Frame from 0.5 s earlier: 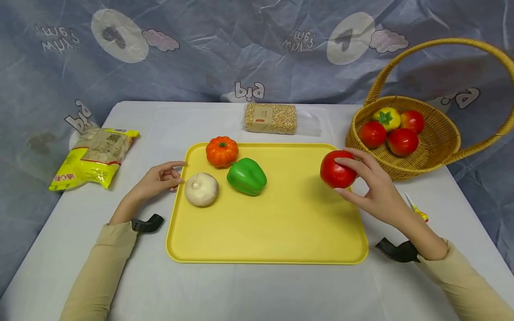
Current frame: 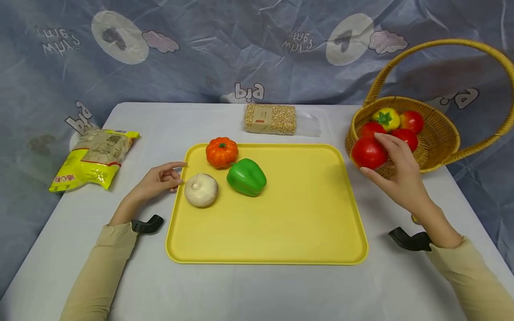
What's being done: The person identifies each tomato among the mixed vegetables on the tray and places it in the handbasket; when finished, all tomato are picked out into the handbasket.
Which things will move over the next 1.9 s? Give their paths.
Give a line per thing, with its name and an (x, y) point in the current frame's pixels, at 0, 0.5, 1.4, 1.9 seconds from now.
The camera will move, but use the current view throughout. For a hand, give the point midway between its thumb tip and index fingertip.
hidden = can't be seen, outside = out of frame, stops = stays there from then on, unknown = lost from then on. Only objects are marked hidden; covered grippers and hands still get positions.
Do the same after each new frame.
red tomato: (369, 152) (391, 146) stops
right hand: (374, 155) (395, 143) (391, 147) (396, 144)

